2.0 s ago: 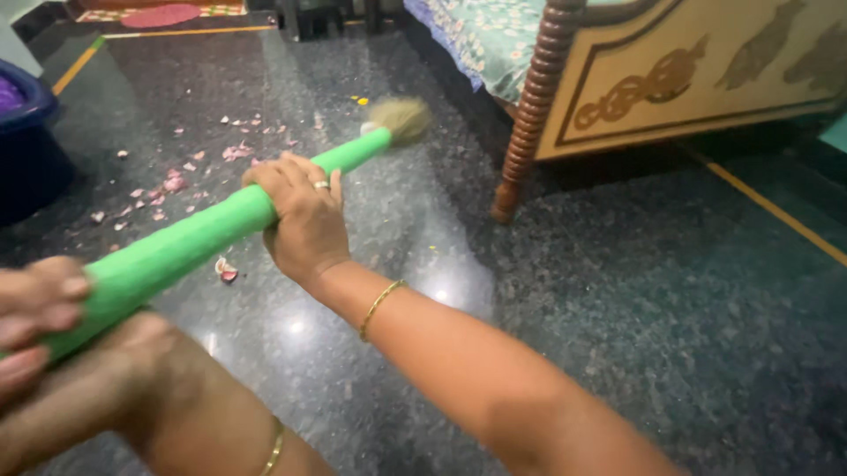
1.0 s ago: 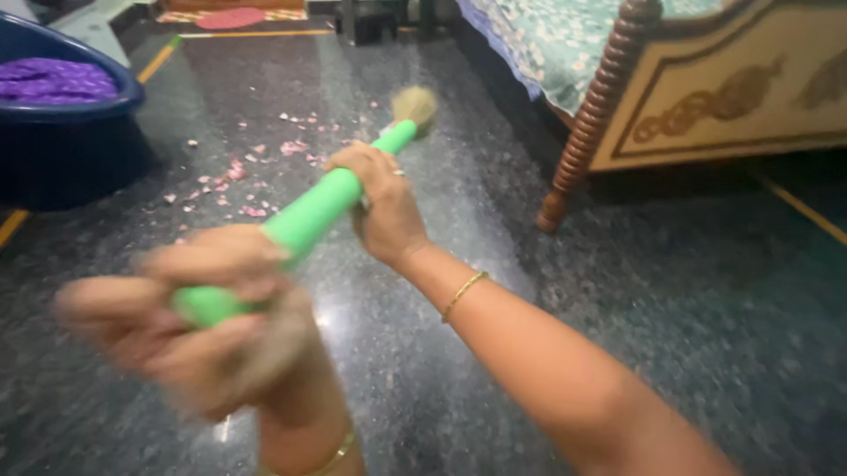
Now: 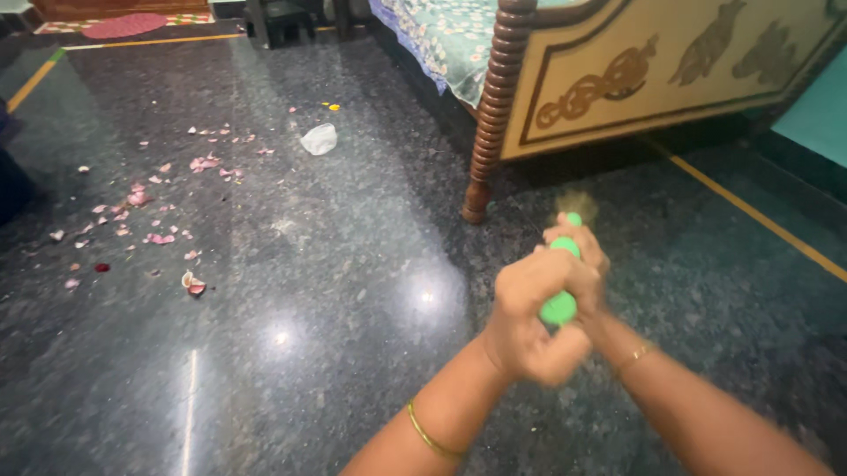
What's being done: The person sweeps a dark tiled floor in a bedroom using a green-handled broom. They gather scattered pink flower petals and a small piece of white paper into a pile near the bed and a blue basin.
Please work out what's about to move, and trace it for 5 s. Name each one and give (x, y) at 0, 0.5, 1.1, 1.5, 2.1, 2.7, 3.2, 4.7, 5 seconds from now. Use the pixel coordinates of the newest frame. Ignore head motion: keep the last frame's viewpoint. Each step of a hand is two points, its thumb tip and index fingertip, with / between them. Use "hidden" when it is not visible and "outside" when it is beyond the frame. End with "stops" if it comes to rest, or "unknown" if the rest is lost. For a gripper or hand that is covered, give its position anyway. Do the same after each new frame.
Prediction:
green-handled grass broom: (566, 243) (574, 245) (660, 281) (719, 264) (605, 262) (690, 241) (785, 190) (823, 269) (781, 258)
small teal scrap: hidden hidden hidden (527, 225) (390, 205) (377, 239) (376, 264) hidden (405, 277)
left hand: (580, 327)/(584, 317) (681, 357)/(690, 337) outside (806, 342)/(798, 282) (659, 284)/(674, 252) (661, 250)/(675, 225) (595, 237)/(597, 207) (418, 246)/(327, 234) (430, 250)/(389, 214)
right hand: (546, 254)/(552, 242) (583, 289)/(590, 250) (738, 299)/(740, 285) outside (838, 297)/(823, 312) (767, 232)/(754, 227) (763, 170)/(761, 165) (682, 242)/(704, 233) (641, 247)/(659, 235)

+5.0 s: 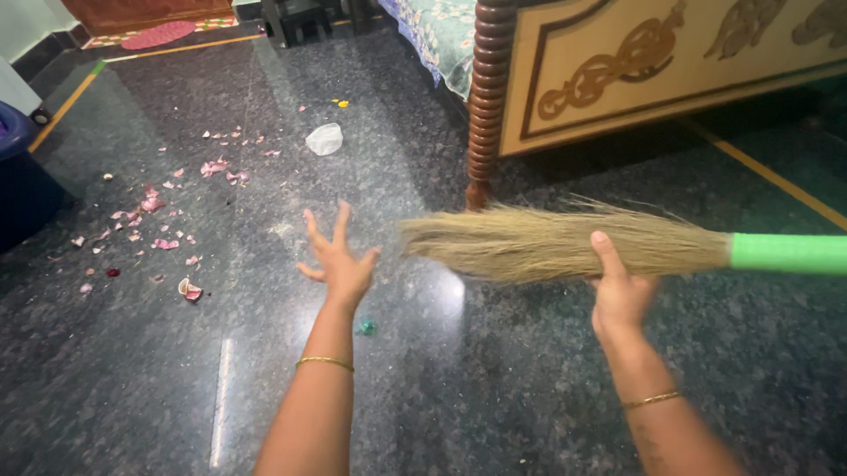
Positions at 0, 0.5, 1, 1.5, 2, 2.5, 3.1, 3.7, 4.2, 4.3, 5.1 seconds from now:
green-handled grass broom: (754, 251) (592, 246) (630, 235) (696, 204) (695, 252) (734, 241) (845, 275) (724, 164) (647, 194) (606, 194) (535, 180)
left hand: (387, 247)/(338, 210) (522, 278)/(526, 224) (532, 264)/(521, 209) (629, 256)/(591, 189) (569, 253)/(570, 237) (625, 268)/(620, 255) (677, 271)/(659, 254) (628, 272)/(605, 266) (634, 257)/(605, 247) (622, 257)/(591, 251) (557, 237)/(530, 240)
right hand: (597, 240)/(622, 226) (537, 294)/(557, 229) (721, 229)/(779, 213) (660, 229)/(682, 213) (649, 259)/(648, 241) (642, 248)/(644, 251) (706, 253)/(712, 256) (706, 236)/(706, 236) (617, 261)/(611, 267) (592, 275)/(582, 279) (565, 278)/(560, 285)

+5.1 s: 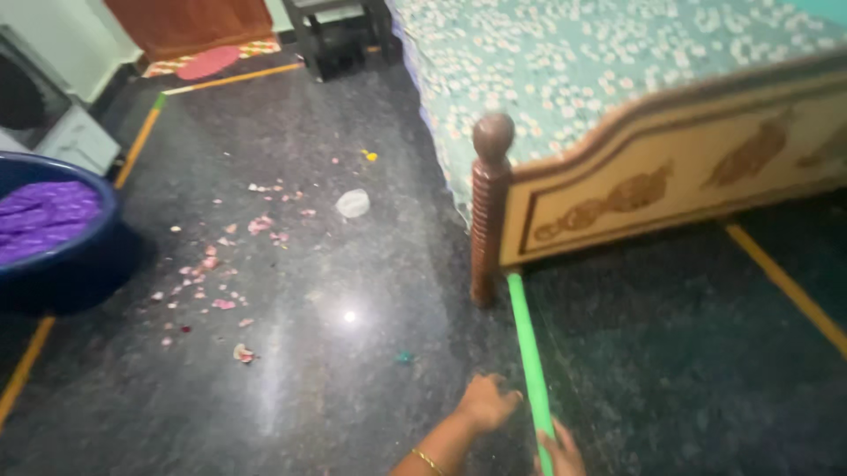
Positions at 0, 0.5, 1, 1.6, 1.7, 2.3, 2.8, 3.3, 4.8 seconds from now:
green-handled grass broom: (520, 311) (520, 316) outside outside outside outside outside (167, 342) (168, 316)
left hand: (521, 400)/(505, 386) (544, 451)/(528, 410) outside unknown
right hand: (535, 413)/(535, 409) (515, 361)/(499, 361) (709, 436)/(657, 426) outside outside (342, 474)/outside outside (188, 423)/(209, 410) (162, 326)/(157, 334)

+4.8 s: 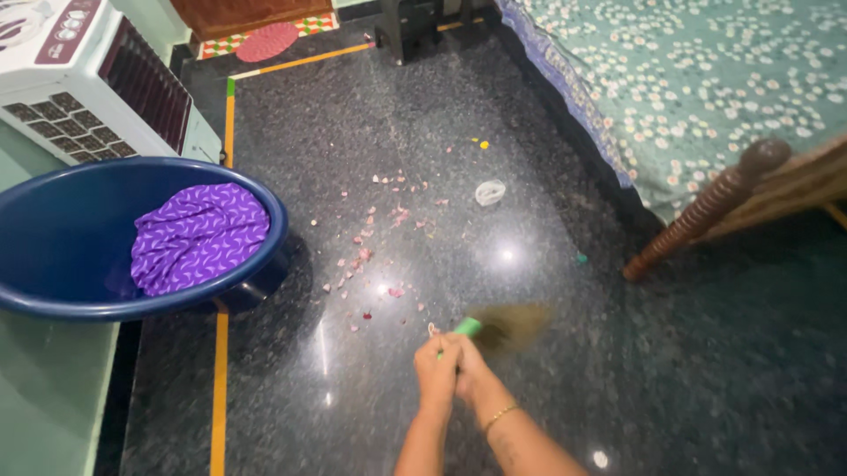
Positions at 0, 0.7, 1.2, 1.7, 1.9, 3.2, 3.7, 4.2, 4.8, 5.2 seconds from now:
green-handled grass broom: (467, 328) (564, 254) (485, 146) (430, 185) (404, 118) (560, 180) (432, 87) (572, 137) (544, 79) (554, 111)
crumpled white wrapper: (490, 193) (490, 193) (490, 193) (490, 193) (454, 124) (277, 182) stops
small teal scrap: (581, 258) (581, 258) hidden hidden hidden hidden (366, 85) (347, 88) stops
small yellow scrap: (484, 144) (484, 144) (484, 144) (484, 144) (484, 144) (484, 144) (316, 28) (187, 97) stops
left hand: (457, 346)/(455, 361) (504, 273)/(509, 291) (508, 233)/(505, 241) (436, 200)/(433, 217) (437, 181)/(430, 196) (492, 178)/(491, 191) (484, 113)/(493, 124) (517, 131)/(524, 139) (517, 89)/(507, 85) (502, 101)/(495, 102)
right hand: (447, 335)/(444, 342) (508, 276)/(505, 278) (484, 229)/(489, 222) (426, 216)/(429, 224) (420, 188)/(424, 183) (515, 203)/(520, 203) (472, 131)/(470, 129) (537, 161)/(540, 164) (521, 123)/(521, 124) (521, 124)/(521, 124)

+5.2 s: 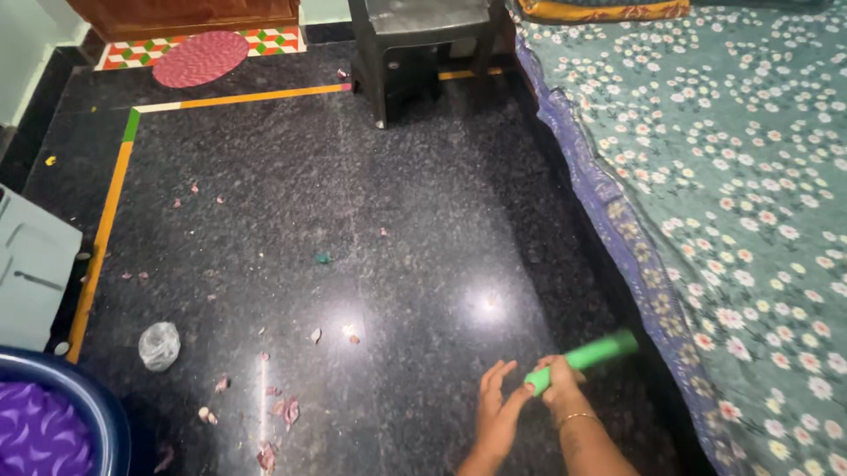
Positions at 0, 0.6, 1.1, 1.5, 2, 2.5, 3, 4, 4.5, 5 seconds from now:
green-handled grass broom: (598, 352) (336, 215) (265, 225) (505, 248) (515, 250) (454, 203) (484, 208) (304, 265) (297, 295) (315, 263)
left hand: (526, 389)/(511, 364) (376, 339)/(354, 325) (270, 291)/(286, 308) (392, 255)/(405, 273) (423, 268)/(431, 274) (429, 260)/(418, 262) (466, 284)/(453, 263) (276, 342)/(288, 342) (223, 380)/(254, 372) (216, 397)/(249, 380)
right hand: (542, 352)/(542, 353) (354, 309)/(376, 286) (278, 292)/(296, 281) (440, 265)/(440, 270) (456, 267)/(456, 271) (429, 246)/(432, 248) (470, 247)/(472, 249) (283, 320)/(289, 323) (258, 330)/(261, 340) (275, 305)/(276, 303)

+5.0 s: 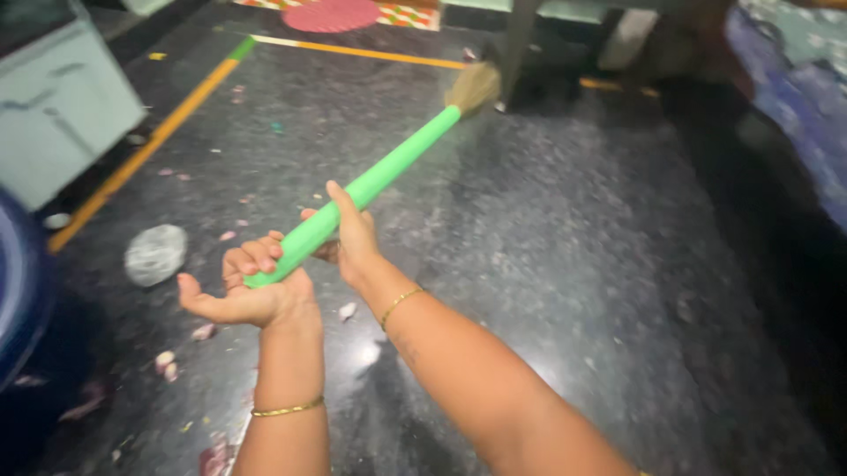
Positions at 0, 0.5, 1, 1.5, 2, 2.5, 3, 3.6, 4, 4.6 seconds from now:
green-handled grass broom: (417, 143) (780, 402) outside (646, 258) (596, 210) (486, 242) (426, 188) (467, 129) (539, 49) hidden
left hand: (180, 280)/(244, 281) (534, 248)/(549, 253) (595, 305)/(595, 301) (526, 273)/(523, 266) (479, 260)/(487, 248) (367, 289)/(376, 292) (443, 318)/(432, 288) (544, 244)/(539, 202) (651, 129)/(676, 56) unknown
right hand: (333, 190)/(334, 199) (639, 312)/(637, 331) (820, 392)/(799, 393) (552, 257)/(548, 260) (507, 238)/(507, 244) (400, 271)/(396, 286) (415, 235)/(411, 242) (525, 206)/(499, 212) (608, 142)/(585, 144) unknown

